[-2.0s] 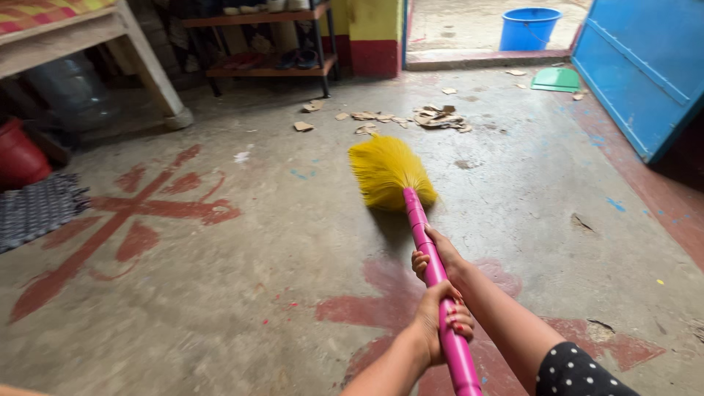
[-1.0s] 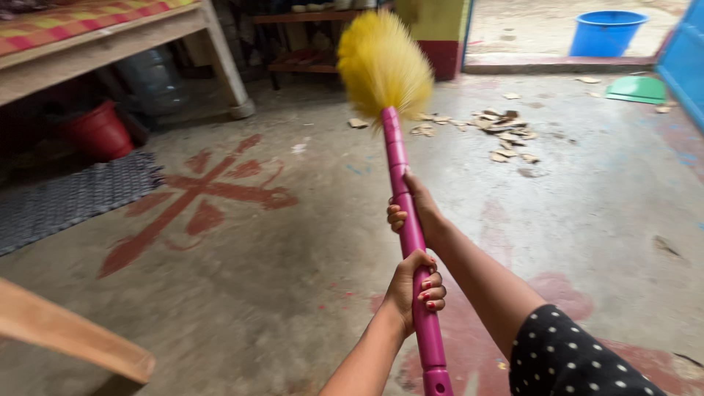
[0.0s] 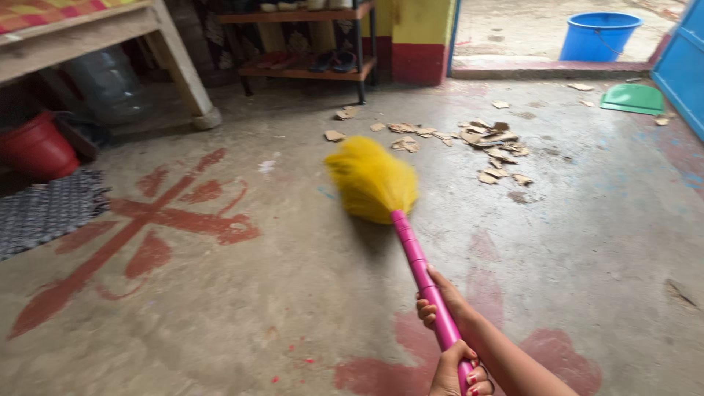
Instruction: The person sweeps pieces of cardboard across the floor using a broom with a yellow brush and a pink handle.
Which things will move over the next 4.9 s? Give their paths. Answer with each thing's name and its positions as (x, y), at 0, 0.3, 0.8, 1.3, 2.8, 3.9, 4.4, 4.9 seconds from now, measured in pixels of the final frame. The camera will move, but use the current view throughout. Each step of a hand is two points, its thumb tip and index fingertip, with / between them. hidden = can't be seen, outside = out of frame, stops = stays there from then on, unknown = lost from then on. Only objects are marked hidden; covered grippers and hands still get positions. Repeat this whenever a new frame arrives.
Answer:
broom with yellow brush and pink handle: (405, 233) (457, 204) (371, 171) (347, 190) (255, 158) (346, 143) (219, 167) (243, 197)
pile of torn cardboard pieces: (489, 143) (502, 143) (468, 137) stops
left hand: (472, 349)/(467, 363) (487, 321)/(484, 333) (415, 259)/(410, 267) (403, 248)/(405, 266) (281, 198)/(281, 214) (366, 199)/(355, 213) (252, 213)/(249, 227) (272, 235)/(266, 251)
right hand: (428, 267)/(421, 296) (469, 235)/(455, 261) (374, 190)/(370, 214) (360, 219)/(367, 238) (267, 173)/(269, 191) (356, 159)/(355, 177) (234, 181)/(243, 200) (259, 212)/(266, 230)

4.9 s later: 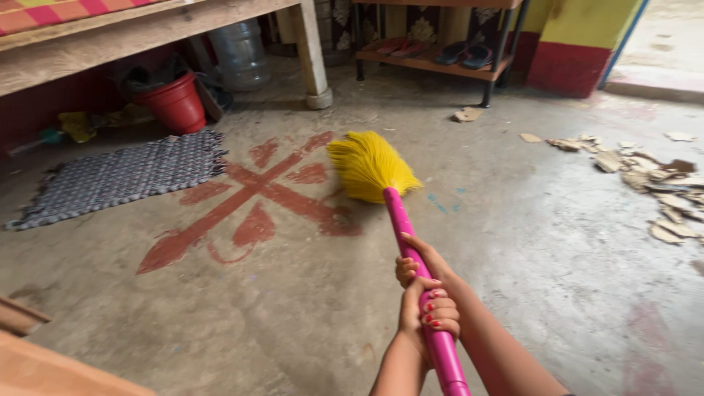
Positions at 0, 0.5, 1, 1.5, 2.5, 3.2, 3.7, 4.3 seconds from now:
broom with yellow brush and pink handle: (398, 216) (548, 212) (571, 161) (435, 162) (492, 192) (457, 146) (429, 186) (597, 198)
pile of torn cardboard pieces: (653, 179) (653, 179) (653, 179) (653, 179) (653, 179) (653, 179) (653, 179) (671, 179)
left hand: (435, 278)/(426, 297) (576, 275)/(550, 284) (617, 236)/(587, 247) (468, 232)/(460, 241) (529, 251)/(514, 267) (499, 231)/(490, 246) (462, 245)/(455, 263) (606, 259)/(579, 265)
right hand: (405, 233)/(411, 258) (546, 221)/(543, 240) (577, 165)/(571, 188) (438, 168)/(438, 193) (500, 206)/(502, 230) (468, 176)/(456, 198) (436, 210)/(435, 233) (595, 208)/(585, 228)

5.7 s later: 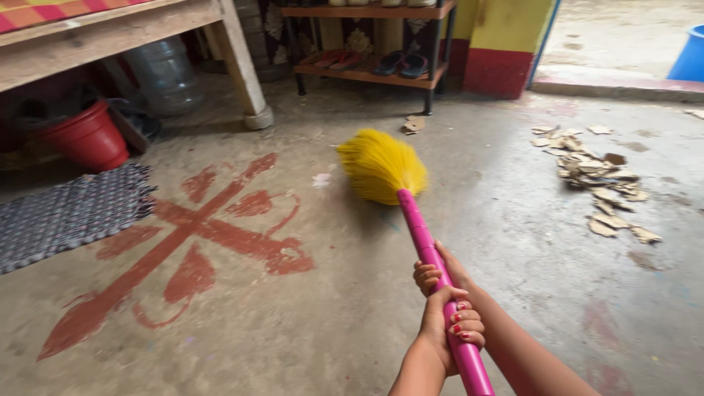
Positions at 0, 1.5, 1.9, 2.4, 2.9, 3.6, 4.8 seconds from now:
broom with yellow brush and pink handle: (415, 218) (265, 197) (226, 220) (332, 193) (246, 169) (197, 177) (252, 139)
left hand: (462, 287)/(451, 307) (325, 269)/(321, 284) (280, 271)/(277, 289) (346, 266)/(337, 279) (280, 258)/(272, 273) (238, 228)/(233, 244) (286, 202)/(279, 216)
right hand: (435, 241)/(424, 262) (291, 209)/(291, 242) (256, 238)/(263, 262) (355, 213)/(344, 239) (278, 192)/(276, 225) (223, 197)/(230, 223) (277, 160)/(270, 184)

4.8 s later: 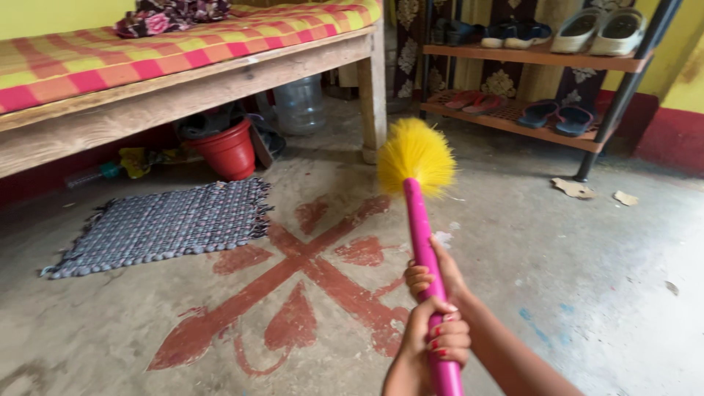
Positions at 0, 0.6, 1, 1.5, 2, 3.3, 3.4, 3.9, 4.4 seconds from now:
broom with yellow brush and pink handle: (417, 211) (368, 242) (485, 248) (501, 219) (384, 242) (442, 211) (417, 209) (378, 267) (478, 270)
left hand: (449, 307)/(437, 322) (416, 328)/(403, 347) (528, 339)/(506, 353) (529, 303)/(504, 312) (420, 313)/(401, 329) (485, 300)/(471, 304) (462, 300)/(454, 305) (425, 330)/(413, 349) (530, 343)/(513, 357)
right hand: (433, 236)/(420, 264) (390, 271)/(384, 298) (503, 277)/(491, 298) (515, 234)/(498, 253) (387, 257)/(397, 275) (440, 227)/(454, 241) (418, 230)/(431, 242) (383, 287)/(401, 295) (481, 290)/(498, 303)

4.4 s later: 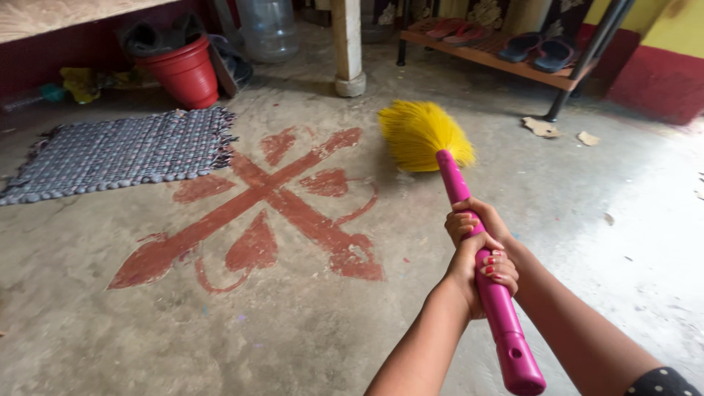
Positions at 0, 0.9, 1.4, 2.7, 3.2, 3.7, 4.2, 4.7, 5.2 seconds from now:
broom with yellow brush and pink handle: (454, 183) (383, 164) (398, 187) (303, 168) (336, 182) (489, 186) (419, 136) (161, 245) (262, 237)
left hand: (500, 242)/(484, 255) (427, 235)/(418, 247) (454, 251)/(443, 266) (365, 247)/(354, 266) (393, 246)/(387, 265) (522, 264)/(507, 278) (457, 229)/(448, 242) (241, 317)/(243, 334) (321, 292)/(318, 312)
right hand: (457, 203)/(472, 214) (386, 189)/(399, 198) (408, 213)/(422, 222) (318, 210)/(328, 215) (354, 218)/(366, 225) (488, 220)/(499, 230) (421, 176)/(429, 183) (191, 293)/(210, 290) (281, 268)/(298, 269)

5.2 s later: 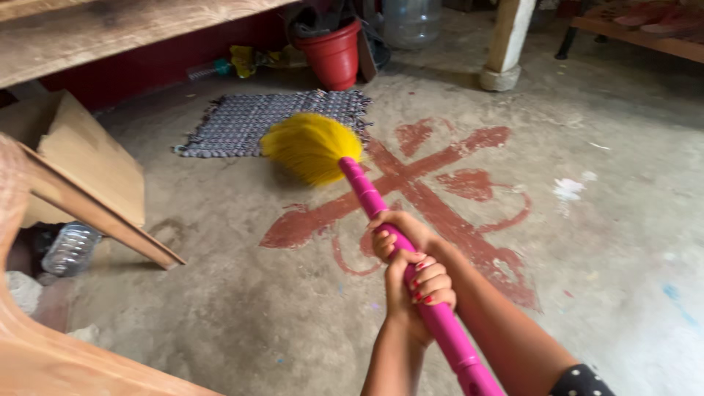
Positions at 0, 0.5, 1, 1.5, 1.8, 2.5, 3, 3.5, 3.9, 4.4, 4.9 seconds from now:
broom with yellow brush and pink handle: (364, 189) (506, 151) (500, 104) (394, 149) (483, 155) (611, 134) (603, 148) (677, 120) (620, 119) (679, 148) outside
left hand: (416, 255)/(410, 272) (531, 224)/(515, 238) (515, 198)/(498, 211) (423, 236)/(412, 252) (508, 246)/(492, 260) (612, 234)/(588, 242) (601, 247)/(579, 254) (675, 212)/(659, 215) (625, 191)/(604, 201) (654, 233)/(628, 241) (703, 263)/(672, 263)
right hand: (372, 223)/(387, 228) (499, 181)/(514, 194) (483, 143)/(495, 154) (388, 195)/(401, 205) (475, 199)/(489, 214) (577, 176)/(586, 187) (564, 198)/(569, 207) (641, 159)/(652, 172) (584, 156)/(598, 170) (630, 191)/(641, 208) (688, 211)/(698, 230)

